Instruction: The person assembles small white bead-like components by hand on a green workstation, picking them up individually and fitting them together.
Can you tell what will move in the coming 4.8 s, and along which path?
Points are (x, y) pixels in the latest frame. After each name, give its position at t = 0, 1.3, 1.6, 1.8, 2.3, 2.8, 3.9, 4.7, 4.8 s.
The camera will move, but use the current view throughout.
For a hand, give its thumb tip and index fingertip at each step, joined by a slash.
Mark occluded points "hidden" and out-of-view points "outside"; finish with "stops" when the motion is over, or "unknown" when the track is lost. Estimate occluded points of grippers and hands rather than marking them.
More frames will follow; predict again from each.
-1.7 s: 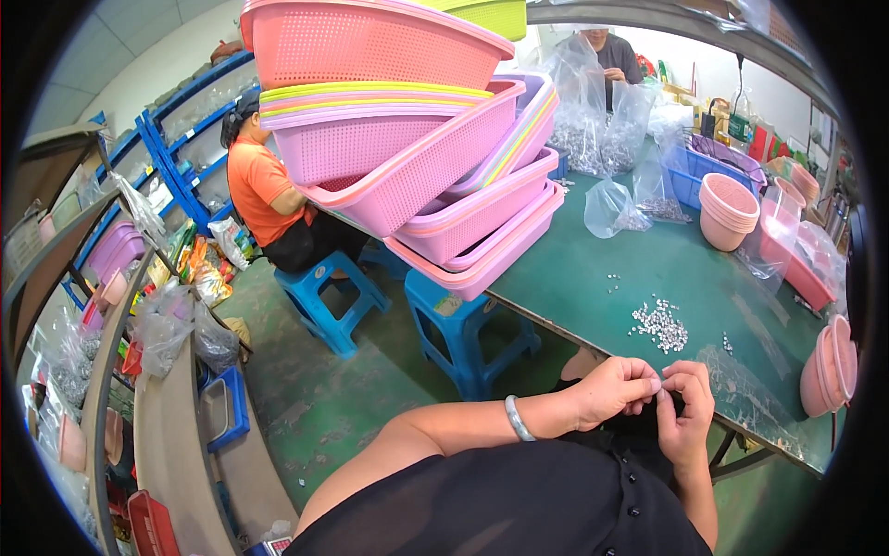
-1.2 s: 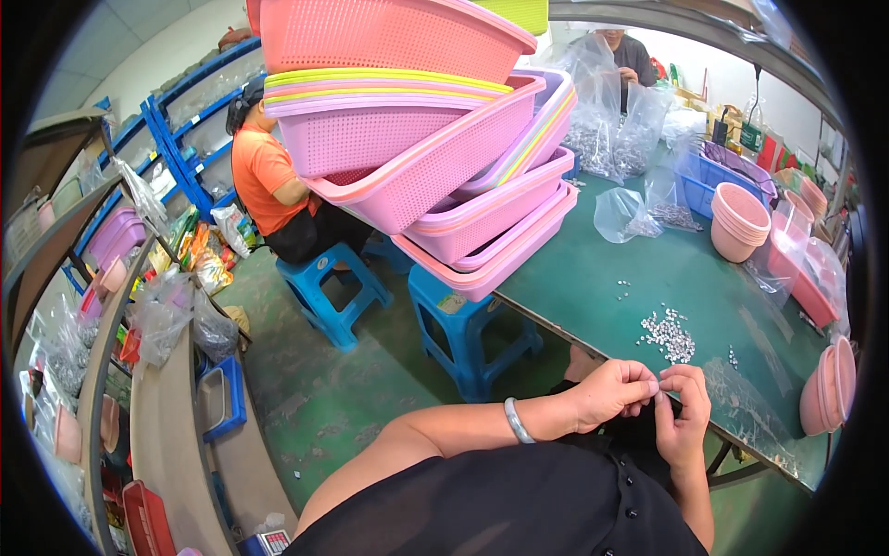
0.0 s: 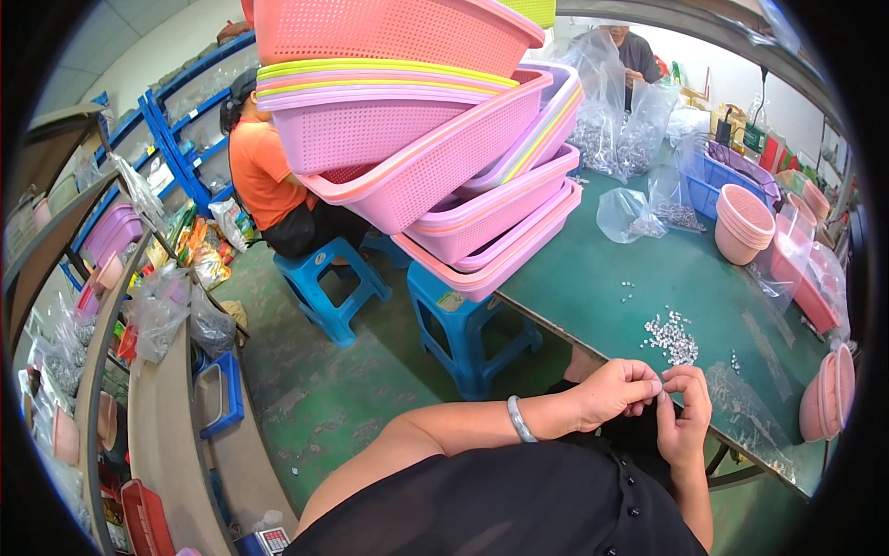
small white bead: (661, 386) (648, 345) (648, 350) (659, 352) stops
left hand: (657, 382)/(657, 391) (642, 335)/(654, 340) (646, 340)/(656, 345) (653, 346)/(661, 348) (653, 343)/(655, 351) (654, 342)/(657, 352) (654, 347)/(657, 352) stops
right hand: (664, 395)/(670, 390) (667, 363)/(671, 357) (664, 359)/(672, 353) stops

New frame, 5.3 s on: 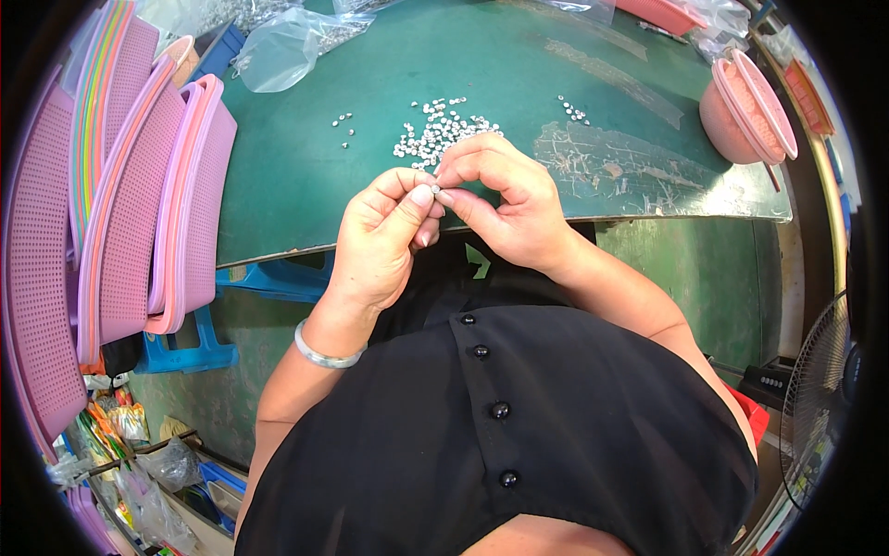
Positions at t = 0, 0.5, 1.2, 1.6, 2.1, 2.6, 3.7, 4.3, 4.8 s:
small white bead: (435, 189) (434, 189) (432, 190) (426, 191) (430, 193) (432, 191) (433, 194) (433, 193) (373, 156)
left hand: (425, 188)/(435, 185) (423, 190)/(432, 185) (422, 191)/(431, 186) (415, 187)/(427, 185) (422, 188)/(431, 188) (420, 187)/(433, 189) (422, 187)/(435, 190) (421, 185)/(435, 190) (362, 153)/(372, 157)

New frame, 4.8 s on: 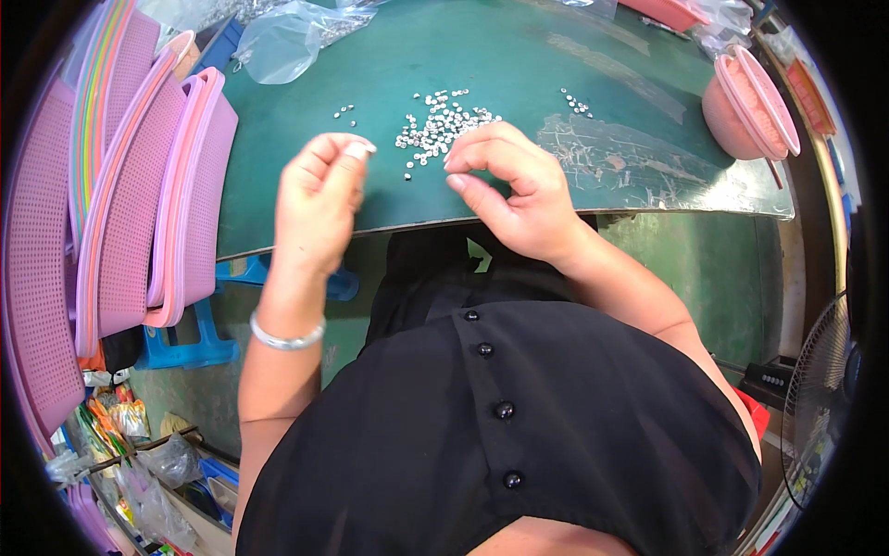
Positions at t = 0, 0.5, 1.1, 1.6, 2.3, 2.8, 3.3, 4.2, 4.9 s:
small white bead: (371, 149) (332, 142) stops
small white bead: (407, 177) (407, 177) (405, 168) (406, 169) (407, 167) (405, 169) (400, 165) (439, 163) (444, 167)
left hand: (360, 146)/(370, 151) (325, 143)/(320, 142) (402, 172)/(401, 169) (391, 165)/(396, 160) (390, 170)/(410, 150) (391, 169)/(409, 153) (383, 161)/(402, 153) (429, 161)/(443, 164) (443, 161)/(450, 177)
right hand: (457, 180)/(457, 170) (452, 168)/(442, 158) (435, 171)/(426, 162) (447, 165)/(441, 154) (455, 163)/(448, 152) (461, 159)/(455, 150) (454, 161)/(452, 153) (458, 162)/(456, 155) (463, 170)/(460, 164)

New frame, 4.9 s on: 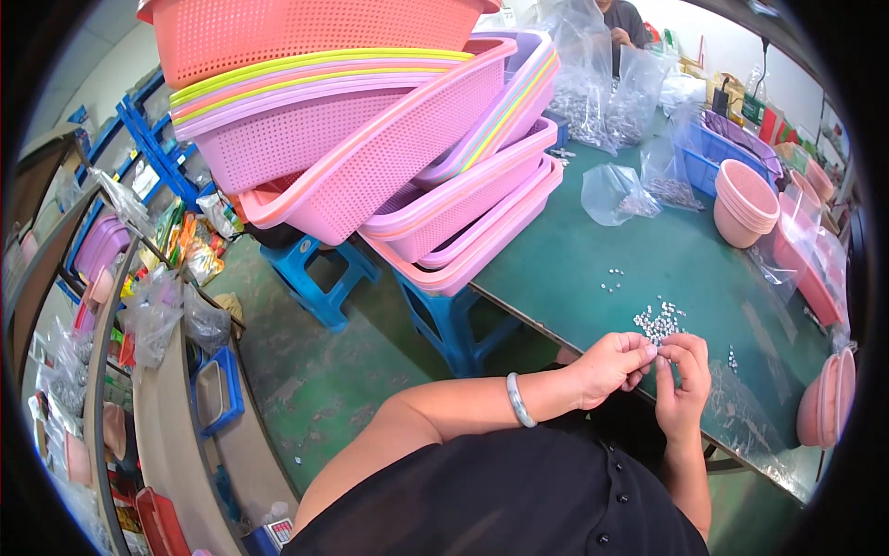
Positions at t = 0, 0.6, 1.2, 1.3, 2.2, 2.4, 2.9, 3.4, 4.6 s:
small white bead: (657, 350) (646, 349) (647, 348) (645, 350) (639, 346) (643, 352) hidden hidden hidden
small white bead: hidden hidden hidden hidden hidden hidden hidden (639, 337) (686, 345)
left hand: (653, 346)/(650, 358) (642, 341)/(644, 351) (643, 341)/(649, 349) (643, 342)/(649, 350) (639, 336)/(644, 353) (635, 338)/(642, 354) (609, 356)/(623, 363) (607, 387)/(614, 399) (613, 396)/(617, 407)
right hand: (661, 359)/(665, 355) (653, 361)/(660, 350) (652, 358)/(659, 347) (651, 359)/(659, 348) (659, 352)/(654, 350) (660, 354)/(658, 350) (658, 346)/(654, 342) (647, 344)/(646, 340) (695, 347)/(686, 350)

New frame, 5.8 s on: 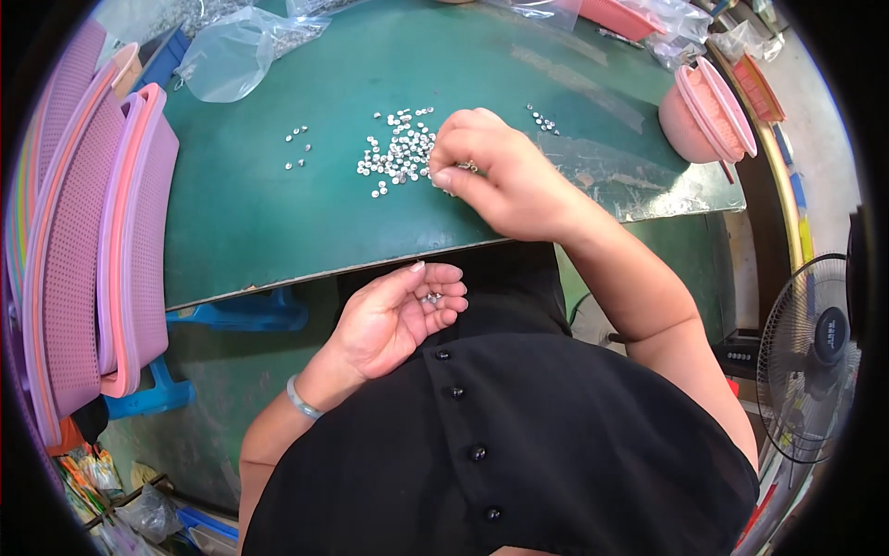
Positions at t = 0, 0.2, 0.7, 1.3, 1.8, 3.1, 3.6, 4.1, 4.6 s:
small white bead: (435, 181) (470, 154) (467, 237) hidden hidden hidden hidden hidden hidden
small white bead: hidden hidden hidden hidden hidden (444, 191) (442, 197) (450, 209) (451, 209)
left hand: (414, 260)/(453, 271) (417, 262)/(454, 275) (419, 259)/(461, 274) (430, 252)/(467, 252) (429, 256)/(462, 269) (433, 256)/(473, 263) (430, 257)/(466, 269) (428, 259)/(461, 269) (428, 260)/(458, 269)
right hand: (442, 174)/(445, 170) (475, 142)/(465, 157) (472, 225)/(476, 234) (459, 309)/(462, 292) (457, 193)/(460, 188) (467, 266)/(465, 260) (469, 207)/(460, 200) (483, 199)/(478, 192) (463, 210)/(462, 200)

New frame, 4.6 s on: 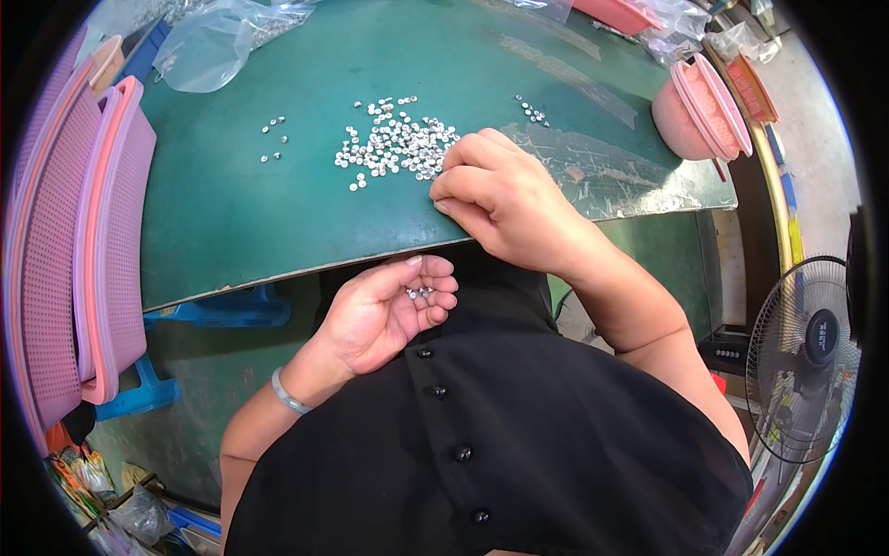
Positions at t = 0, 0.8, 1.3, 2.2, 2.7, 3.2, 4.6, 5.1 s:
small white bead: (435, 203) (445, 217) (444, 215) (520, 127) hidden hidden hidden hidden
small white bead: hidden hidden hidden hidden (446, 165) (454, 147) hidden hidden
right hand: (448, 204)/(447, 194) (465, 214)/(457, 204) (457, 212)/(457, 206) (530, 123)/(529, 117) (464, 167)/(464, 165) (461, 146)/(463, 144) (438, 317)/(440, 307) (438, 267)/(438, 250)

